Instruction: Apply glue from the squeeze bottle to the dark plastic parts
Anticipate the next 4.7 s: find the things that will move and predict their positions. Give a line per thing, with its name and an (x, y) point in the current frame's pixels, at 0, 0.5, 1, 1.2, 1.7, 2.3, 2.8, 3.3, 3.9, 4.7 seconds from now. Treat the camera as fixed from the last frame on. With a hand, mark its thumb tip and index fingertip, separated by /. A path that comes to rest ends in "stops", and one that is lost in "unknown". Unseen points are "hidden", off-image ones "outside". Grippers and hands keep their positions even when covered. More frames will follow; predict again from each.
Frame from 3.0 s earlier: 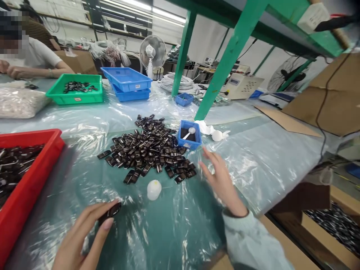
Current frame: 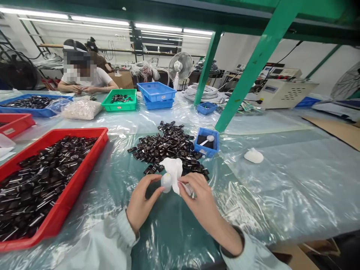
translucent glue squeeze bottle: (166, 182) (165, 184) (165, 184) (167, 186) (165, 189) (164, 191) (163, 191) (163, 194) stops
crumpled white tissue: (174, 172) (169, 186) (169, 188) (175, 196) (172, 211) (172, 211) (173, 199) (173, 203) (177, 198) (238, 156)
left hand: (163, 186)/(162, 178) (163, 186)/(165, 181) (162, 186)/(164, 180) (164, 189)/(165, 179) (169, 190)/(167, 182) (168, 195)/(167, 182) (164, 195)/(167, 184) (165, 197)/(168, 189) (165, 199)/(167, 191) (168, 198)/(168, 187)
right hand: (181, 183)/(177, 186) (172, 188)/(172, 183) (171, 190)/(170, 180) (170, 194)/(170, 182) (166, 196)/(170, 184) (166, 199)/(169, 185) (168, 189)/(169, 180) (171, 188)/(180, 179) (176, 184)/(181, 175) (230, 152)/(244, 144)

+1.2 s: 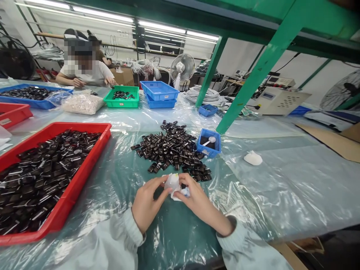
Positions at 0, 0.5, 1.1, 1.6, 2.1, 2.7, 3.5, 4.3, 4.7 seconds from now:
translucent glue squeeze bottle: (172, 184) (171, 186) (169, 189) (168, 189) (169, 191) (168, 193) (170, 191) (176, 181) (184, 178)
crumpled white tissue: (181, 194) (178, 208) (178, 208) (179, 196) (179, 200) (181, 195) (239, 158) stops
dark plastic part: hidden hidden hidden hidden hidden hidden hidden (151, 169) (148, 179)
left hand: (170, 187)/(170, 177) (174, 188)/(172, 179) (173, 192)/(172, 180) (169, 192)/(171, 182) (171, 194)/(173, 186) (170, 196)/(172, 188) (174, 196)/(173, 185) (153, 169)/(155, 166) (149, 177)/(149, 180)
right hand: (174, 191)/(175, 180) (170, 193)/(175, 182) (170, 196)/(174, 183) (174, 187)/(176, 178) (178, 186)/(186, 177) (183, 182)/(189, 173) (233, 154)/(246, 146) (174, 184)/(176, 179) (184, 178)/(180, 175)

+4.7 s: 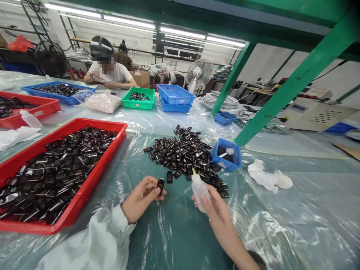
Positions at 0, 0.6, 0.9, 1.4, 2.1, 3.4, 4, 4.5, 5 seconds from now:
translucent glue squeeze bottle: (200, 192) (202, 205) (200, 203) (200, 205) (199, 204) (202, 213) (201, 213) (200, 213) (202, 209)
dark plastic part: (160, 187) (150, 203) (152, 211) (158, 199) (157, 201) (164, 214) (164, 215) (164, 216) (165, 206)
left hand: (163, 185)/(161, 187) (161, 198)/(152, 209) (163, 207)/(150, 213) (164, 200)/(165, 201) (163, 202)/(167, 200) (171, 218)/(174, 205) (171, 219)/(173, 207) (171, 220)/(174, 211) (164, 209)/(172, 199)
right hand: (201, 193)/(195, 187) (209, 205)/(200, 197) (214, 198)/(197, 195) (199, 208)/(198, 198) (201, 207)/(195, 196) (206, 209)/(201, 210) (203, 207)/(200, 210) (203, 209)/(199, 212) (205, 205)/(202, 204)

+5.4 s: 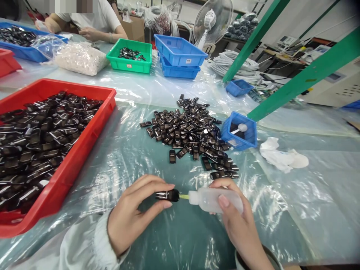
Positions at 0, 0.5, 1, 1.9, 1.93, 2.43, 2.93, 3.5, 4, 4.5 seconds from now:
translucent glue squeeze bottle: (217, 200) (215, 200) (216, 181) (193, 166) (193, 166) (193, 166) (193, 166) (193, 166) (193, 166) (222, 166)
dark plastic part: (167, 196) (166, 196) (149, 170) (153, 175) (154, 175) (159, 183) (165, 194) (162, 192) hidden hidden
left hand: (169, 199)/(175, 187) (169, 200)/(174, 189) (153, 173)/(156, 164) (154, 179)/(160, 168) (154, 179)/(160, 169) (159, 186)/(167, 177) (163, 195)/(173, 186) (156, 198)/(167, 188) (115, 162)/(120, 145) (170, 157)/(172, 155)
right hand: (219, 193)/(212, 190) (217, 191)/(210, 189) (219, 180)/(213, 168) (167, 187)/(158, 190) (168, 187)/(159, 191) (177, 184)/(176, 189) (177, 192)/(176, 190) (170, 185)/(153, 196) (202, 172)/(218, 149) (216, 169)/(216, 157)

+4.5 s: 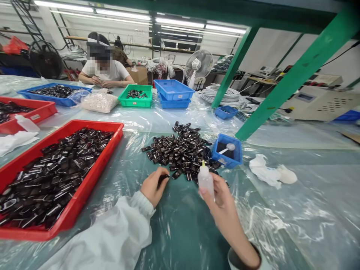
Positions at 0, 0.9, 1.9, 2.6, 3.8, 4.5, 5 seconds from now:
translucent glue squeeze bottle: (205, 182) (204, 210) (199, 213) (197, 214) (198, 210) stops
dark plastic part: (163, 178) (158, 195) (159, 206) (160, 215) (165, 206) stops
left hand: (167, 177)/(168, 175) (156, 194)/(165, 192) (164, 209)/(169, 202) (167, 219)/(171, 210) (158, 208)/(170, 200) stops
right hand: (202, 185)/(204, 175) (205, 208)/(201, 203) (200, 210)/(196, 208) (202, 211)/(194, 212) (202, 210)/(198, 206) (206, 208)/(199, 210) (205, 208)/(198, 208)

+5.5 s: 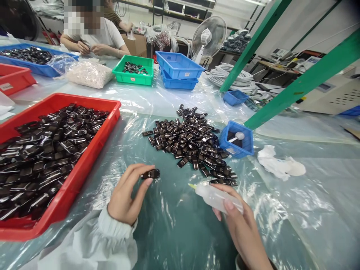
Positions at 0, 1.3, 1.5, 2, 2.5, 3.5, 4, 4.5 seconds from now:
translucent glue squeeze bottle: (219, 199) (189, 173) (189, 173) (189, 173) (189, 173) (195, 174) (204, 199) (212, 204)
dark plastic part: (150, 174) (147, 171) (153, 178) (158, 189) (155, 197) hidden hidden hidden
dark plastic part: hidden hidden hidden hidden hidden (154, 148) (150, 186) (158, 184)
left hand: (149, 179)/(155, 169) (146, 176)/(152, 166) (148, 181)/(157, 171) (154, 191)/(164, 181) (150, 202)/(161, 189) (158, 152)/(158, 145) (156, 181)/(154, 187) (160, 185)/(165, 182)
right hand: (223, 195)/(211, 188) (157, 182)/(155, 186) (163, 180)/(166, 182) (166, 185)/(170, 182) (163, 193)/(158, 191) (195, 180)/(197, 169) (209, 200)/(198, 184) (214, 198)/(202, 192)

